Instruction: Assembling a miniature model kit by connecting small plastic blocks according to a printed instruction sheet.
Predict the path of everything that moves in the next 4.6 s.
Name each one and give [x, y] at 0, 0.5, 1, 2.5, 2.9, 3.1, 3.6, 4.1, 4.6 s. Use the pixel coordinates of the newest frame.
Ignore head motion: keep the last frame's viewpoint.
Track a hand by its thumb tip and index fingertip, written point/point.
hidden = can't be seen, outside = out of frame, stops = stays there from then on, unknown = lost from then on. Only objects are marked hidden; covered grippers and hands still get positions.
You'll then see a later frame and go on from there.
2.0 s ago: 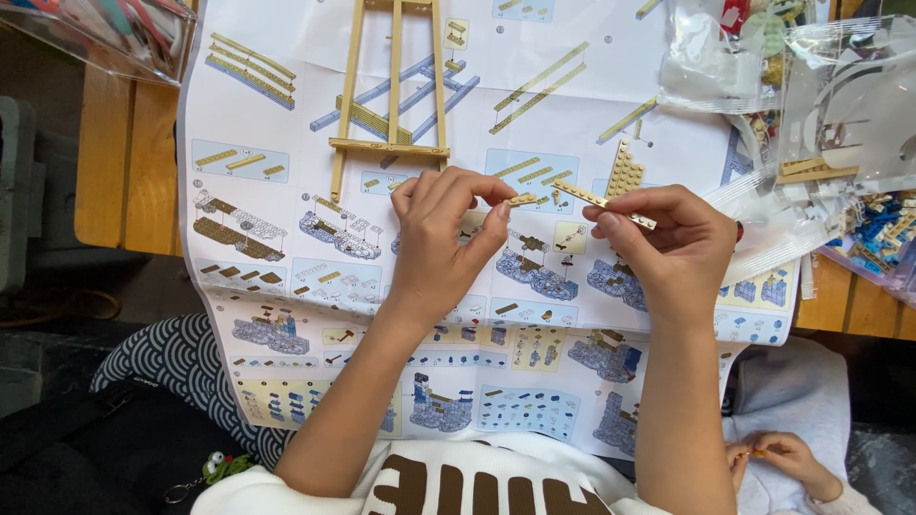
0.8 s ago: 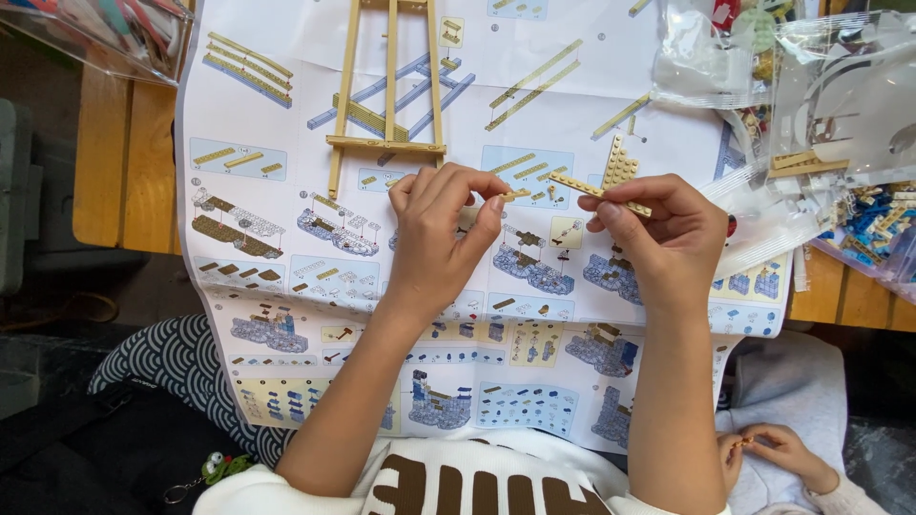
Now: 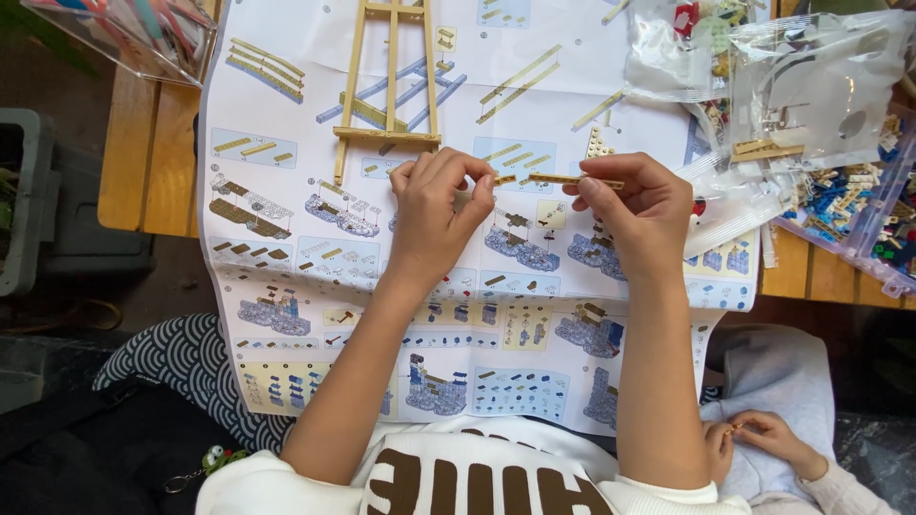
long narrow tan plate: [575, 180] [573, 185] [571, 185] [569, 134] [555, 132] stops
left hand: [491, 174]/[492, 182] [494, 187]/[490, 188] [486, 192]/[483, 206] [503, 197]/[503, 183] stops
right hand: [578, 178]/[581, 164] [573, 180]/[564, 164] [577, 182]/[561, 165] [569, 135]/[561, 128] [562, 133]/[555, 125] [560, 169]/[556, 159] [545, 177]/[553, 167] [544, 170]/[547, 166] [560, 136]/[566, 124]

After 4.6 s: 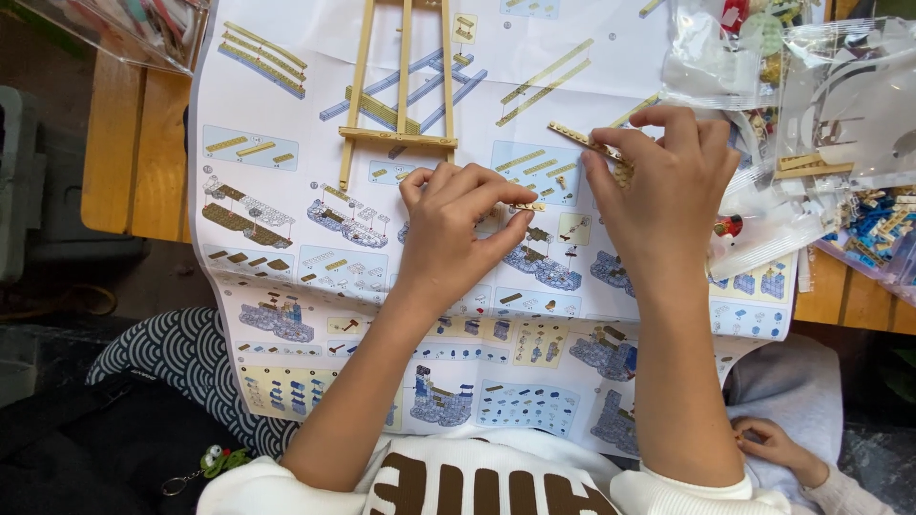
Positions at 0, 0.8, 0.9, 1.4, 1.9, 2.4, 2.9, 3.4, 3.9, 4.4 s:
long narrow tan plate: [585, 140] [569, 231] [567, 233] [566, 231] [566, 234] [558, 229] [559, 231] [567, 245] [557, 245] [556, 232]
short tan plate: [528, 207] [519, 224] [518, 226] [516, 224] [523, 225] [521, 220] [530, 224] [541, 231] [543, 234] [527, 226]
left hand: [529, 212]/[531, 203] [516, 230]/[519, 218] [517, 233]/[519, 220] [507, 233]/[515, 213] [515, 224]/[517, 215] [511, 218]/[519, 210] [522, 229]/[533, 215] [527, 234]/[539, 218] [539, 257]/[545, 229] [531, 230]/[538, 211]
right hand: [590, 146]/[598, 133] [584, 233]/[580, 225] [583, 232]/[578, 224] [582, 235]/[578, 225] [578, 235]/[576, 227] [566, 226]/[560, 226] [570, 224]/[564, 223] [587, 240]/[582, 236] [590, 241]/[585, 237] [567, 224]/[566, 218]

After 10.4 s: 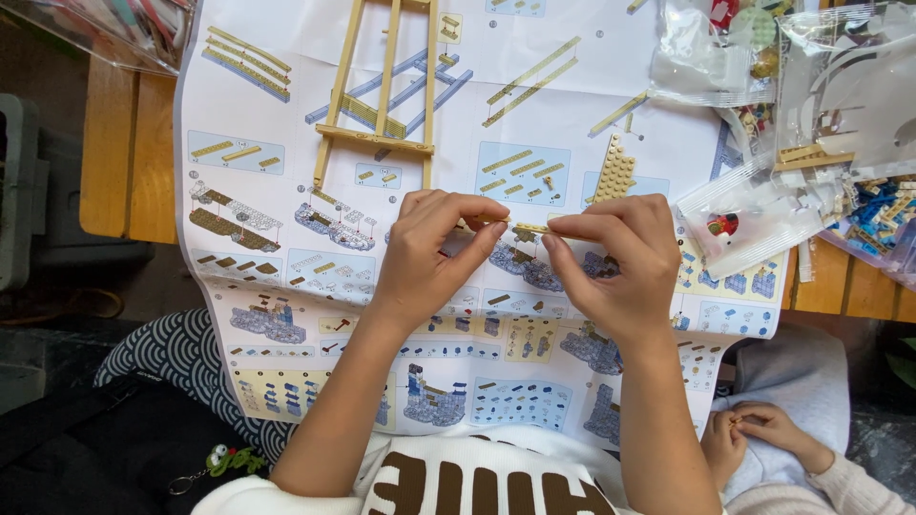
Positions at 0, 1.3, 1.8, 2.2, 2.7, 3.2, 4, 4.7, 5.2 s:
short tan plate: [499, 222] [493, 227] [517, 230] [516, 229] [507, 218] [494, 216] [494, 214] [492, 209] [494, 207]
left hand: [502, 226]/[510, 209] [501, 232]/[501, 207] [501, 232]/[507, 220] [502, 232]/[509, 229] [497, 219]/[499, 201] [490, 220]/[493, 210] [486, 219]/[492, 216] [487, 211]/[493, 213] [492, 213]/[496, 212]
right hand: [550, 226]/[550, 224] [514, 234]/[508, 228] [534, 230]/[525, 221] [533, 227]/[528, 232] [513, 230]/[512, 221] [498, 227]/[497, 217] [499, 228]/[512, 234] stops

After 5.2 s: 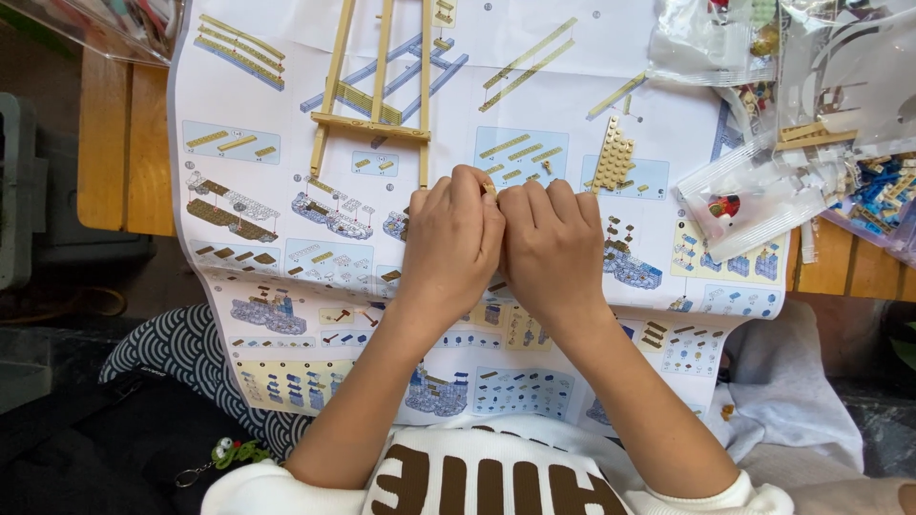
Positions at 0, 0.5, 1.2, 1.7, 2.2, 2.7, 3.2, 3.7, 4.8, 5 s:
long narrow tan plate: hidden hidden hidden [554, 216] [554, 216] [554, 216] [554, 216] [552, 212] [560, 178] hidden
short tan plate: [490, 189] [490, 190] [492, 200] [613, 98] [551, 116] stops
small thin tan piece: hidden hidden [482, 198] [491, 172] [519, 159] [523, 160] [523, 160] [523, 160] hidden hidden
left hand: [487, 194]/[491, 194] [487, 200]/[489, 196] [482, 209]/[490, 205] [495, 194]/[492, 192] [507, 172]/[490, 169] [466, 189]/[463, 178] [467, 180]/[481, 128] [477, 173]/[489, 152] [491, 216]/[483, 181] [479, 197]/[488, 160]
right hand: [501, 208]/[509, 213] [494, 207]/[510, 213] [511, 200]/[519, 207] [621, 114]/[621, 112] [565, 122]/[560, 100] [550, 139]/[544, 114] [598, 123]/[580, 107] [560, 217]/[563, 202] [498, 221]/[494, 193] [514, 199]/[504, 158]

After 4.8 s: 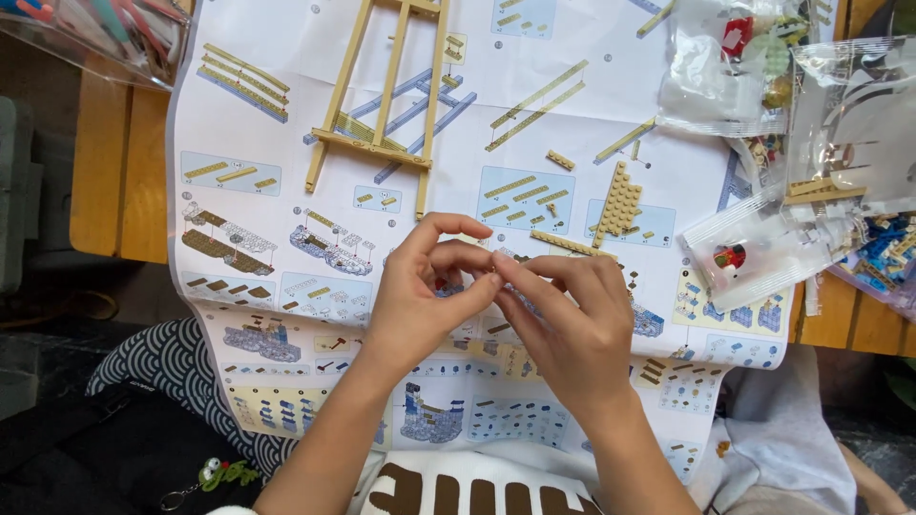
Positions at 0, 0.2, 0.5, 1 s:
left hand: [499, 280]/[492, 245] [487, 257]/[498, 222] [479, 243]/[507, 225] [476, 236]/[503, 218]
right hand: [506, 282]/[503, 259] [523, 261]/[515, 223] [531, 174]/[506, 147] [524, 154]/[503, 134]

